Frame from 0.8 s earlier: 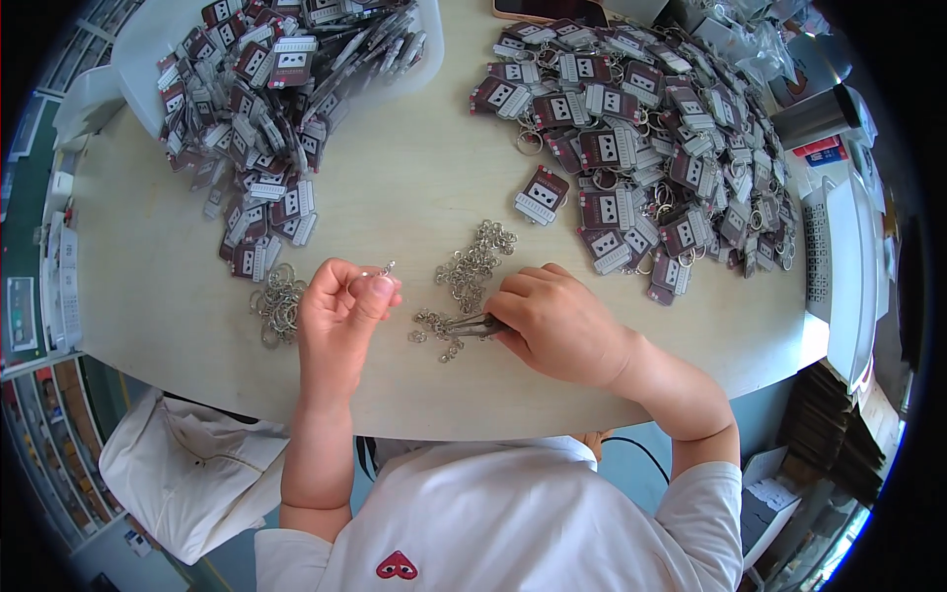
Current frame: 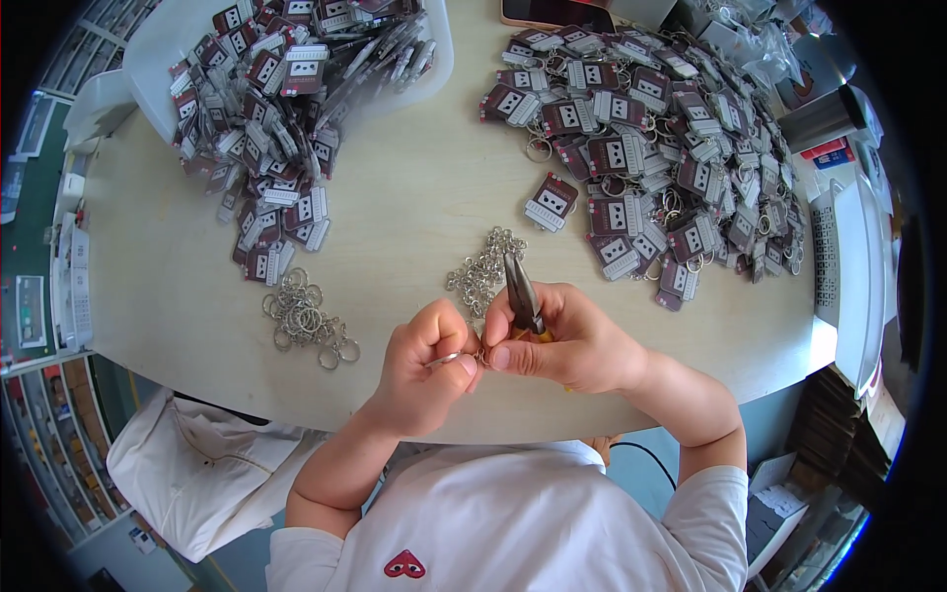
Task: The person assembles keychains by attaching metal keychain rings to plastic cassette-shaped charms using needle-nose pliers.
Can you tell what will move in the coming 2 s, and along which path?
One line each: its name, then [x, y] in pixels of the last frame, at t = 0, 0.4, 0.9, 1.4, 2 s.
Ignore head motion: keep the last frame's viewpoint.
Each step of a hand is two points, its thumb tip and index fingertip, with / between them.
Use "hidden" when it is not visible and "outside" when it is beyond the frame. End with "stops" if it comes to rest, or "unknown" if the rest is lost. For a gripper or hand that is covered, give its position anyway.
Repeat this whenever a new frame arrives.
needle-nose pliers: [524, 303] [540, 302] [613, 333] [594, 312] [568, 341]
metal key ring with short chain: [450, 358] [466, 385] [534, 313] [520, 305] [521, 338]
maroon and white cassette charm: hidden hidden hidden [428, 305] [492, 328]
left hand: [470, 357]/[439, 358] [483, 373]/[459, 378] [318, 230]/[306, 190] [392, 274]/[413, 272] [508, 334]/[490, 315]
right hand: [489, 367]/[490, 348] [499, 347]/[504, 331] [548, 305]/[563, 313] [529, 324]/[553, 319] [546, 336]/[533, 322]

